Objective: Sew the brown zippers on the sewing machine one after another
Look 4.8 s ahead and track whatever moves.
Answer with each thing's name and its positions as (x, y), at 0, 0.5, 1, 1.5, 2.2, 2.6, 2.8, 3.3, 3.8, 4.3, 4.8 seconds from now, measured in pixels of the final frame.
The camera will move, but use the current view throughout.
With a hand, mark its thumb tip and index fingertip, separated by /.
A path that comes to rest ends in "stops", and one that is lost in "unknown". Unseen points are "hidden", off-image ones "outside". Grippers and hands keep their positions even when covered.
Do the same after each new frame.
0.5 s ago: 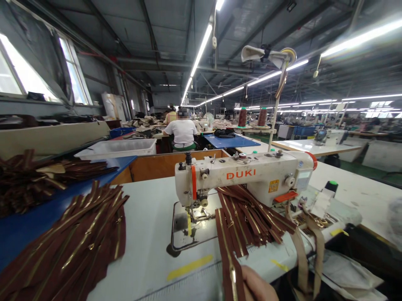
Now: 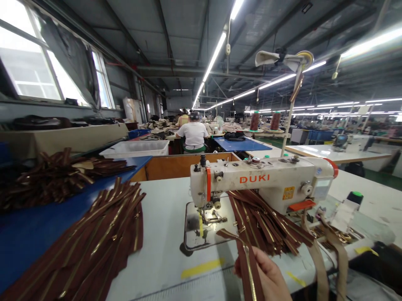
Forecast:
brown zipper with gold teeth: (249, 272) (213, 256) (186, 243) (194, 238) (200, 236) (201, 235) (201, 234) (201, 234) (202, 235) (200, 226) (201, 227)

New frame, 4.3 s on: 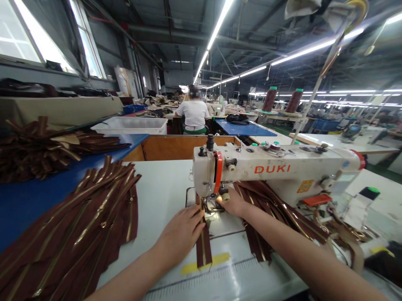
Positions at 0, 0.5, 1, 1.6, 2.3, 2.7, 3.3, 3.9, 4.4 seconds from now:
left hand: (202, 222)/(207, 214) (202, 223)/(208, 214) (204, 223)/(209, 214) (207, 222)/(211, 213) (206, 223)/(210, 215) (205, 224)/(210, 216) (205, 225)/(211, 217) (207, 234)/(210, 221) (211, 269)/(217, 254)
right hand: (216, 199)/(212, 199) (201, 198)/(200, 198) (204, 198)/(202, 198) (206, 197)/(202, 195) (208, 197)/(203, 197) unknown

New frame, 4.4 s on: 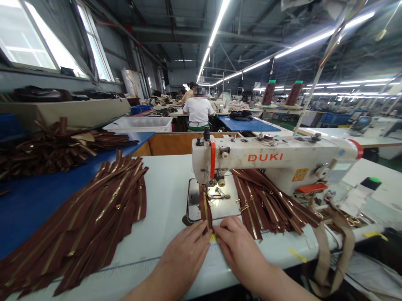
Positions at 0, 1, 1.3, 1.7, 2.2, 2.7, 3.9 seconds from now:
brown zipper with gold teeth: (205, 201) (204, 200) (204, 201) (204, 199) (204, 199) (203, 195) (203, 189)
left hand: (207, 243)/(214, 232) (205, 242)/(215, 231) (205, 243)/(217, 232) (205, 244)/(216, 231) (207, 246)/(216, 230) (207, 235)/(214, 226) (203, 209)/(208, 200)
right hand: (219, 237)/(214, 241) (217, 242)/(212, 239) (223, 234)/(212, 236) (211, 210)/(209, 211) (209, 217)/(211, 219) (210, 211)/(212, 214) (210, 204)/(210, 206)

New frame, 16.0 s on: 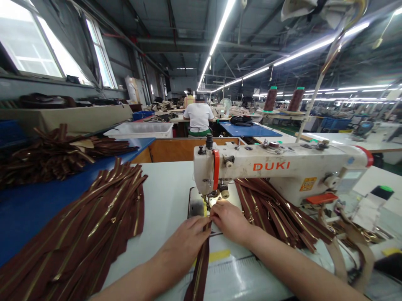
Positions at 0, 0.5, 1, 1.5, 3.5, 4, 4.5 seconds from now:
brown zipper with gold teeth: (201, 268) (203, 264) (208, 263) (210, 259) (209, 221) (211, 233) (212, 249)
left hand: (200, 238)/(213, 232) (197, 240)/(212, 231) (200, 234)/(212, 225) (202, 228)/(212, 217) unknown
right hand: (214, 215)/(212, 219) (216, 215)/(211, 216) (213, 236)/(211, 240) (214, 234)/(214, 235) (215, 224)/(216, 223) unknown

